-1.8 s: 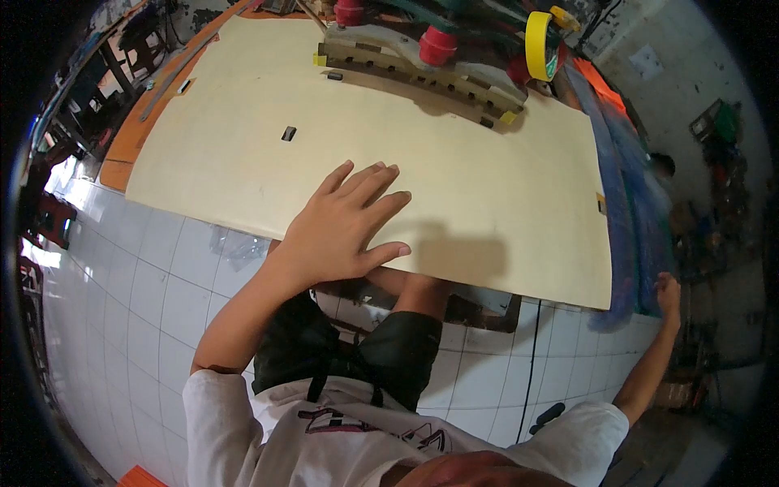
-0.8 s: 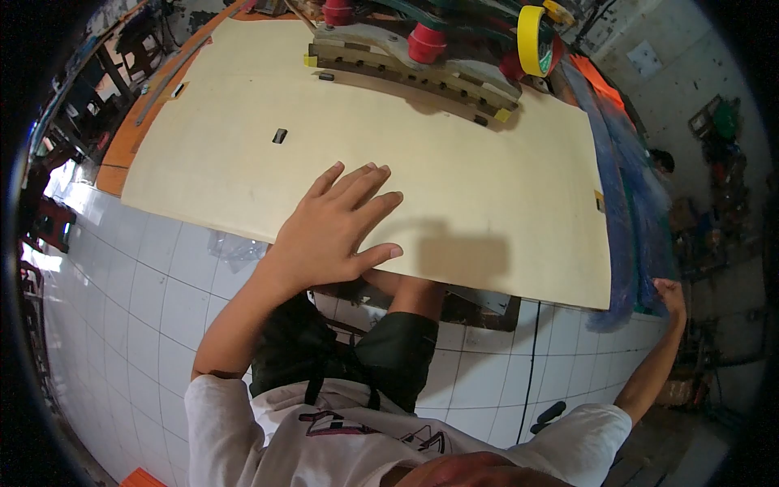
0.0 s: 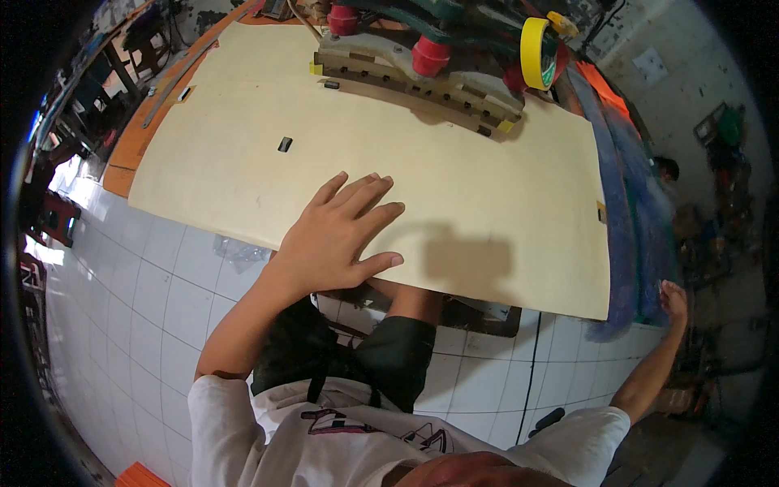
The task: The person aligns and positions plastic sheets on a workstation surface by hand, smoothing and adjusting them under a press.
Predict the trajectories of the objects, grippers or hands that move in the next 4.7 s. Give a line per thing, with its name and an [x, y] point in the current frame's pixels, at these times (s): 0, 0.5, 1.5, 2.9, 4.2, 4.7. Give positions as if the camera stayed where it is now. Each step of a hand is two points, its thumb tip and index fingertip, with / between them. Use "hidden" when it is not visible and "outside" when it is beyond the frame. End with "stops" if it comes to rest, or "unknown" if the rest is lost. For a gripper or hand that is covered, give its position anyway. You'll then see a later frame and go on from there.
clear plastic sheet: [651, 237] [668, 211] [671, 210] [398, 189] [384, 187] [363, 186]
left hand: [399, 257]/[394, 207] [397, 257]/[395, 204] [369, 277]/[373, 247] [289, 233]/[284, 207] [304, 102]/[316, 93] [307, 117]/[318, 107]
right hand: [664, 282]/[663, 287] [710, 258]/[710, 262] [722, 268]/[744, 216] [476, 302]/[509, 280] [492, 163]/[489, 156] [480, 155]/[481, 153]

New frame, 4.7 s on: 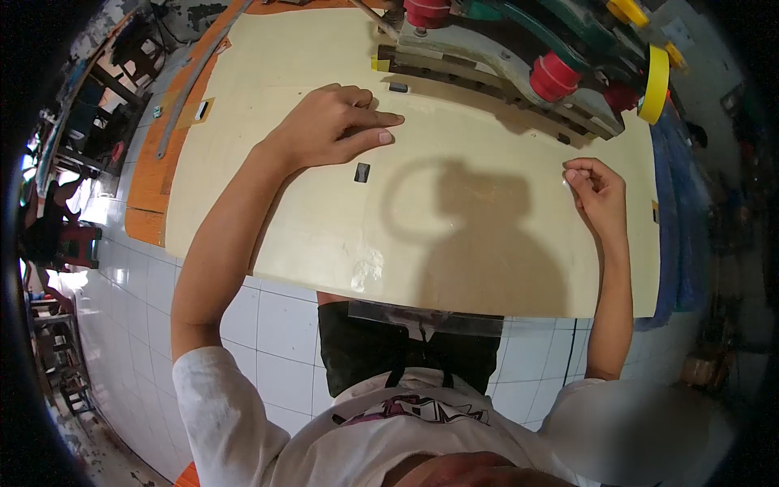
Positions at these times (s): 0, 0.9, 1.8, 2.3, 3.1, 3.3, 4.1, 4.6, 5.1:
left hand: [385, 138]/[392, 121] [384, 128]/[391, 115] [383, 123]/[389, 112] [379, 123]/[385, 110] [381, 134]/[385, 113] [370, 169]/[385, 112] [380, 159]/[387, 109] [381, 158]/[386, 108] [388, 158]/[387, 106]

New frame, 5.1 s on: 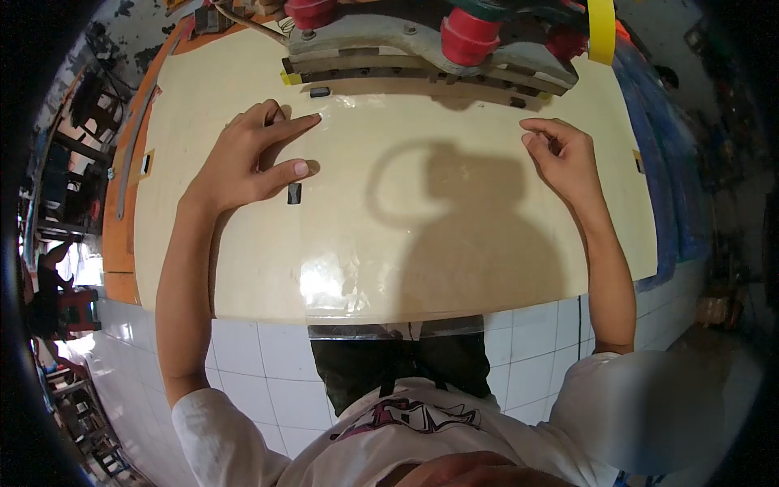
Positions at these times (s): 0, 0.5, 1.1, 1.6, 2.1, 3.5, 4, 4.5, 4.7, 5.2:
clear plastic sheet: [408, 209] [408, 210] [403, 205] [398, 203] [407, 208] [399, 204] [395, 205] [393, 204] [394, 202] [407, 207]
left hand: [310, 173]/[306, 117] [310, 173]/[305, 117] [312, 162]/[311, 115] [308, 159]/[308, 114] [310, 157]/[307, 116] [307, 154]/[306, 113] stops
right hand: [529, 137]/[527, 126] [524, 141]/[525, 122] [516, 150]/[524, 123] stops

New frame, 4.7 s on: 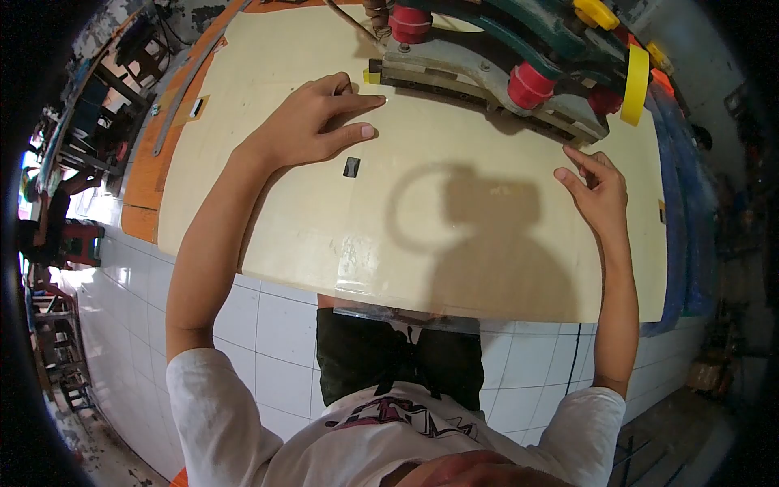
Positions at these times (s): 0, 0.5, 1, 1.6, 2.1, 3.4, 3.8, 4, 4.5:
clear plastic sheet: [442, 198] [450, 206] [451, 208] [456, 207] [468, 203] [460, 201] stops
left hand: [371, 133]/[375, 99] [374, 131]/[376, 99] [372, 130]/[374, 99] [372, 128]/[374, 100] [370, 129]/[374, 103] [328, 138]/[331, 127] [324, 145]/[328, 132] [325, 147]/[327, 136] [324, 149]/[326, 144]
right hand: [558, 174]/[569, 151] [560, 173]/[572, 151] [561, 175]/[572, 152] [562, 175]/[572, 152] [563, 178]/[574, 156] [674, 256]/[685, 257] [679, 260]/[686, 265] [679, 260]/[686, 262] [697, 264]/[696, 262]

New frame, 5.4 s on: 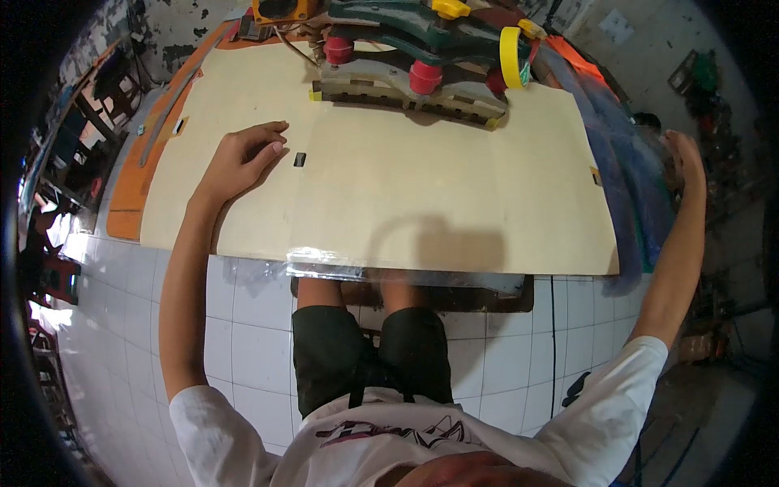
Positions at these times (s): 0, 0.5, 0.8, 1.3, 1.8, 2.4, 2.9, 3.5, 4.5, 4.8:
long clear plastic sheet: [633, 164] [619, 170] [620, 161] [606, 157] [598, 143] [597, 127] [571, 147] [429, 174] [355, 151] [349, 153]
left hand: [277, 144]/[280, 144] [498, 202]/[537, 155] [615, 174]/[614, 108] [583, 135]/[582, 132] [566, 106]/[570, 97] [586, 126]/[586, 109] [551, 129]/[547, 110] [116, 198]/[120, 179] [91, 221]/[89, 212] [73, 202]/[76, 196]
right hand: [672, 129]/[667, 136] [643, 118]/[638, 112] [618, 118]/[619, 101] [600, 161]/[611, 149] [595, 164]/[601, 155] [595, 138]/[609, 126] [584, 131]/[590, 126] [590, 126]/[593, 123] [538, 119]/[530, 102] [582, 118]/[577, 119]

